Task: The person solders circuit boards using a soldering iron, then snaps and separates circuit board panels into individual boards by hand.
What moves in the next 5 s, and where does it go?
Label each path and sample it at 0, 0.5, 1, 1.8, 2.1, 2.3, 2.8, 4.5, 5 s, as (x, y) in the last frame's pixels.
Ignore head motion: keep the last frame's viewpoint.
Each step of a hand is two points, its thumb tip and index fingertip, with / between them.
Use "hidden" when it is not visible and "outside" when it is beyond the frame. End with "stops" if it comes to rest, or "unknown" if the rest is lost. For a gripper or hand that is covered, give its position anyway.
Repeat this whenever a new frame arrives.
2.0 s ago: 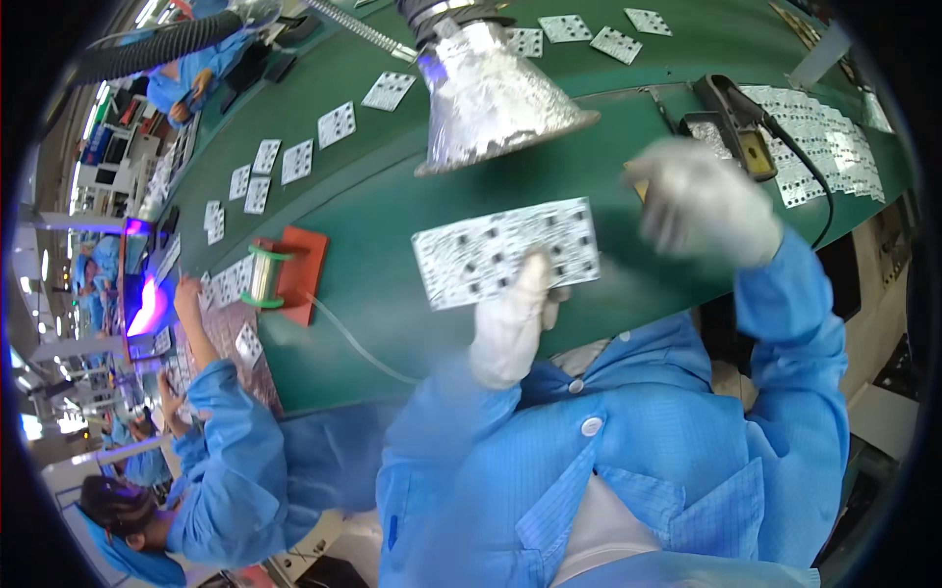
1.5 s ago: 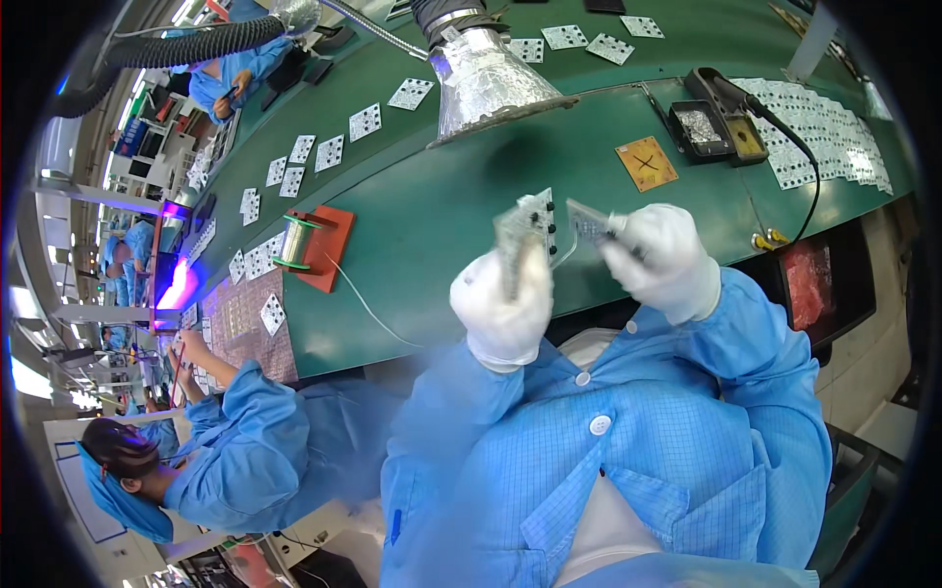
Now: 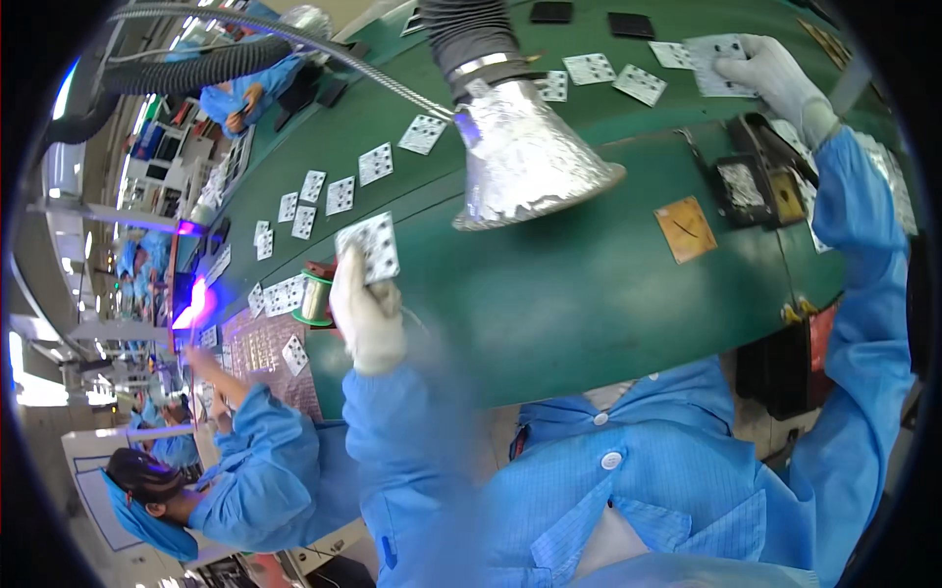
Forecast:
white circuit board panel: (368, 250) (404, 83) (429, 144) (429, 144) hidden hidden hidden hidden hidden
small white circuit board: (720, 65) (706, 41) (706, 41) (706, 41) hidden hidden hidden hidden hidden
white circuit board panel: hidden hidden hidden (681, 361) (600, 356) (568, 339) (574, 344) (543, 401) (539, 347)
X-marked circuit board: (684, 229) (684, 229) (684, 229) (684, 229) (684, 229) (692, 221) (720, 198) (725, 220) (725, 220)
small white circuit board with brown back: hidden hidden hidden hidden hidden hidden hidden (713, 370) (676, 366)
solder wire: (383, 367) (383, 367) (383, 367) (383, 367) (392, 394) (389, 399) (392, 402) (412, 371) (412, 371)
left hand: (362, 242)/(376, 239) (393, 79)/(396, 100) (368, 227)/(374, 194) (547, 322)/(569, 316) (511, 357)/(515, 347) (481, 365)/(482, 349) (473, 368)/(470, 356) (594, 384)/(603, 363) (586, 377)/(580, 337)

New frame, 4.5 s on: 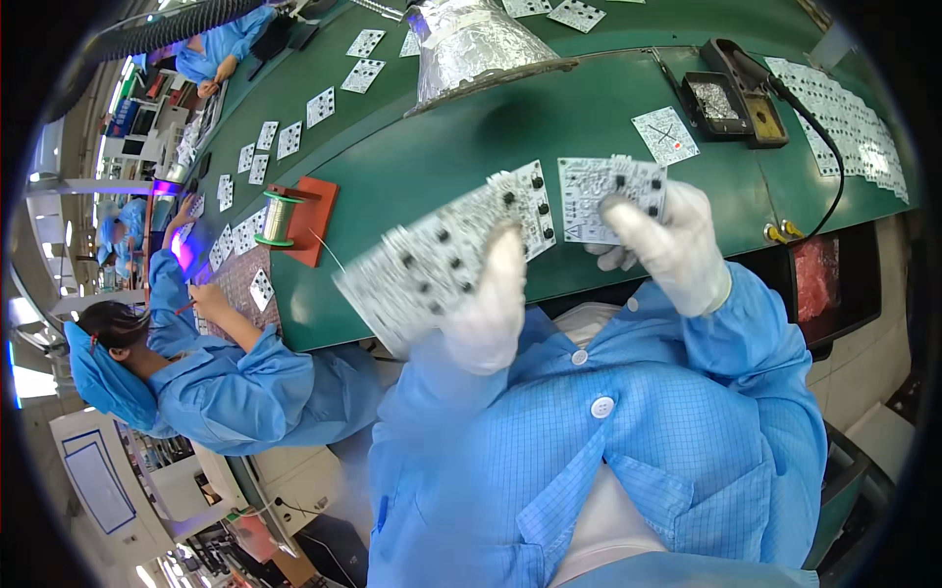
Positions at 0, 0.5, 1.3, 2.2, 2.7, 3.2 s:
white circuit board panel: (445, 257) (440, 208) (431, 248) (434, 193) (418, 174) (511, 173)
small white circuit board with brown back: (609, 200) (580, 217) (565, 179) (607, 18) (704, 6) (704, 6)
left hand: (501, 247)/(497, 210) (497, 248)/(471, 187) (483, 227)/(478, 198) (491, 214)/(492, 175) (468, 186)/(474, 149) (470, 187)/(464, 166)
right hand: (608, 215)/(596, 207) (596, 228)/(583, 205) (571, 201)/(568, 169) (615, 28)/(631, 22) outside (577, 179)/(575, 191)

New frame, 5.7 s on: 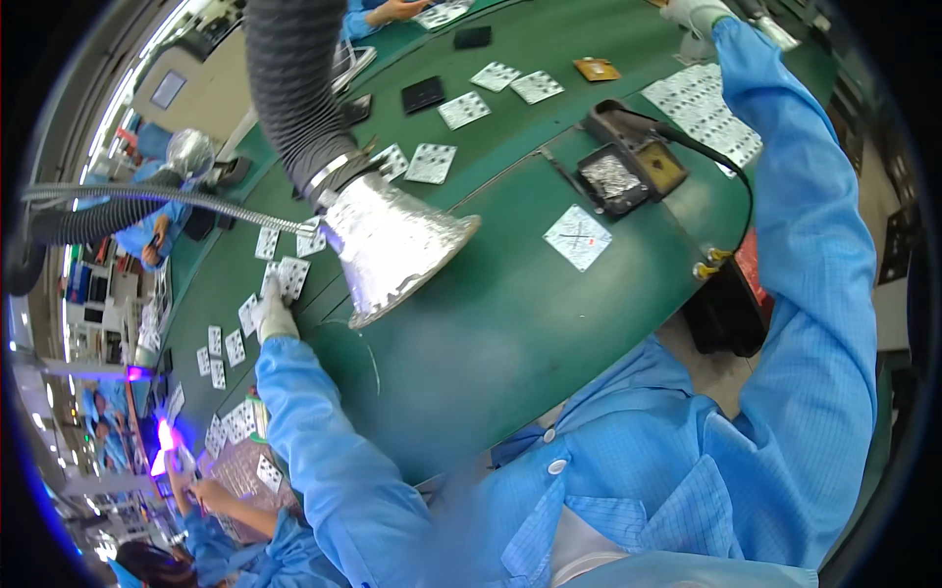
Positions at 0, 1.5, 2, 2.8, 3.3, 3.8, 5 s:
white circuit board panel: (287, 278) (277, 369) stops
X-marked circuit board: (577, 237) (577, 237) (562, 262) (573, 333) (571, 253) (576, 287) (576, 287)
white circuit board panel: hidden (512, 385) (441, 381) (454, 389) (477, 398) (488, 392) (423, 398)
solder wire: (372, 360) (366, 468) (357, 487) (352, 487) (356, 488) (366, 488) (366, 488)
left hand: (271, 279)/(275, 284) (462, 425)/(445, 399) (404, 438)/(387, 431) (428, 441)/(410, 433) (444, 440)/(433, 472) (404, 504)/(391, 436) (473, 421)/(430, 380)
right hand: (665, 20)/(678, 17) (572, 369)/(538, 352) (578, 277)/(568, 248) (583, 325)/(571, 314) (565, 240)/(570, 225) (563, 334)/(547, 334) (558, 352)/(550, 335)

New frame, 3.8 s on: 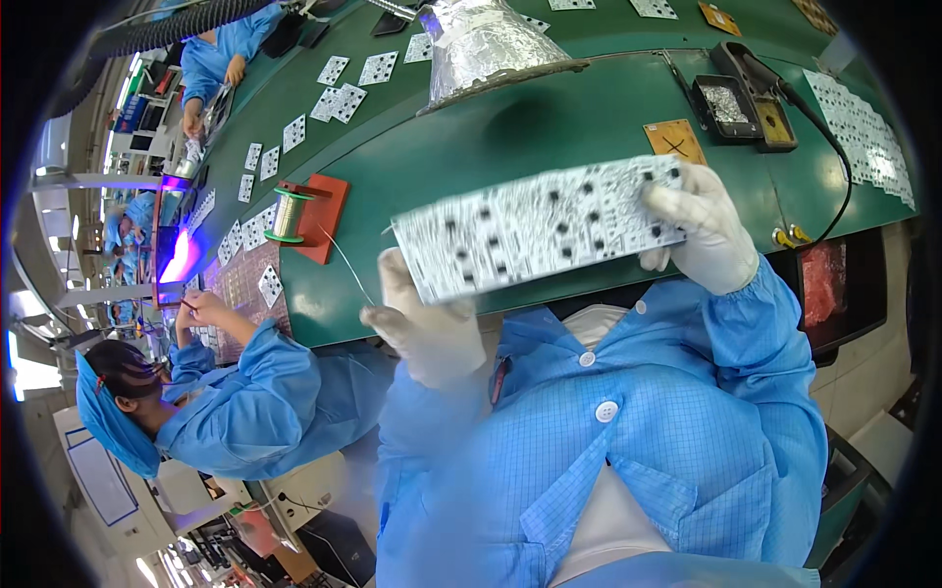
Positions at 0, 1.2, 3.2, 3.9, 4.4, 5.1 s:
white circuit board panel: (539, 228) (459, 224) (559, 212) (480, 219) (504, 233) (357, 124)
small white circuit board: hidden (627, 201) (593, 10) stops
small white circuit board: hidden hidden hidden (601, 201) (595, 253) outside
left hand: (395, 318)/(412, 244) (505, 267)/(477, 203) (493, 219)/(481, 204) (478, 243)/(463, 193) (493, 247)/(474, 197) (357, 137)/(362, 136)
right hand: (645, 188)/(621, 196) (628, 216)/(627, 193) (621, 245)/(612, 223) (619, 207)/(610, 194) (614, 266)/(601, 224) outside

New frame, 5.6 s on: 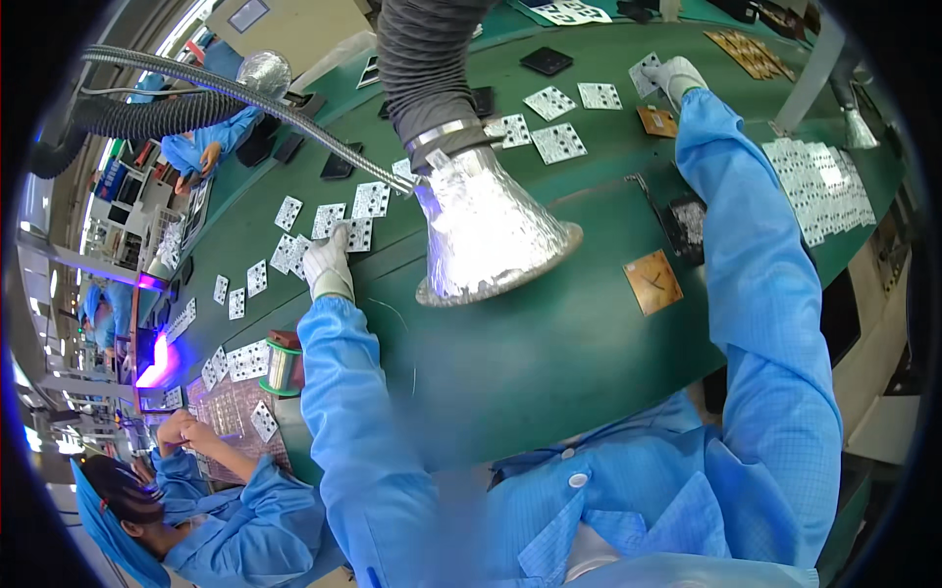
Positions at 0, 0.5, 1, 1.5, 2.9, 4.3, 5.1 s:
X-marked circuit board: (653, 281) (653, 281) (653, 281) (653, 281) (650, 261) (615, 275) (615, 275)
white circuit board panel: (350, 235) (336, 262) stops
white circuit board panel: hidden hidden hidden (789, 189) (474, 380) (493, 371) (460, 363)
left hand: (343, 230)/(332, 246) (335, 277)/(332, 270) (450, 373)/(472, 382) (545, 394)/(555, 373) (465, 420)/(460, 407) (479, 405)/(478, 386) (470, 411)/(466, 363)
right hand: (647, 68)/(664, 73) (790, 106)/(797, 105) (787, 193)/(798, 190) (797, 261)/(800, 210) (663, 269)/(655, 249) (568, 347)/(563, 356) (581, 342)/(574, 330)

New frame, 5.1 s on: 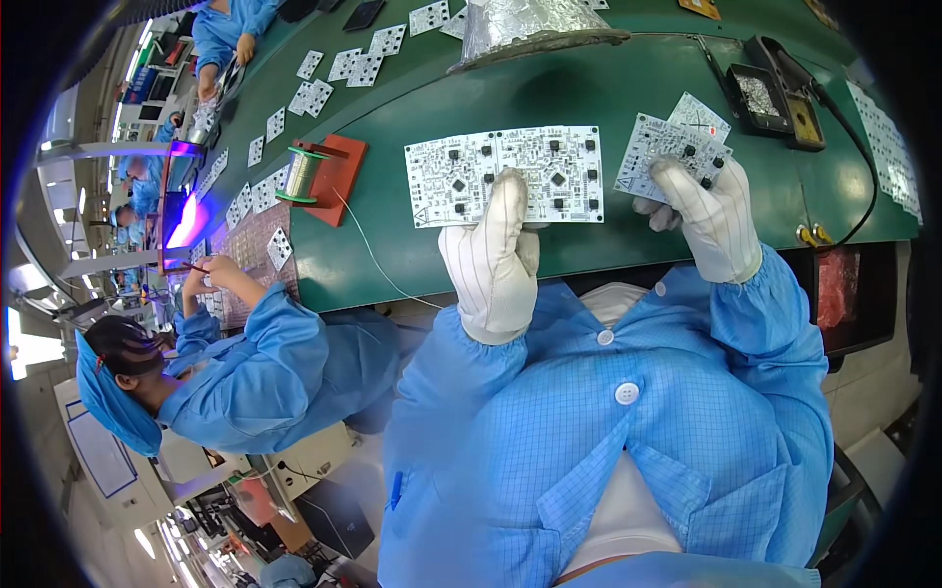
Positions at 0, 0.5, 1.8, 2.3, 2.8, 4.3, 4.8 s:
white circuit board panel: (505, 176) (547, 202) (554, 205) (513, 166) (596, 166) (501, 147) (561, 174)
small white circuit board: (670, 162) (730, 131) (673, 156) outside stops
small white circuit board with brown back: hidden hidden hidden hidden hidden (593, 280) (658, 174)
left hand: (509, 240)/(513, 174) (547, 214)/(562, 217) (553, 238)/(553, 209) (524, 187)/(531, 172) (559, 190)/(556, 164) (518, 190)/(486, 134) (568, 190)/(573, 161)
right hand: (659, 173)/(649, 164) (719, 150)/(716, 124) (691, 162)/(679, 130) outside (665, 174)/(664, 200) (634, 277)/(617, 257) (691, 201)/(689, 184)

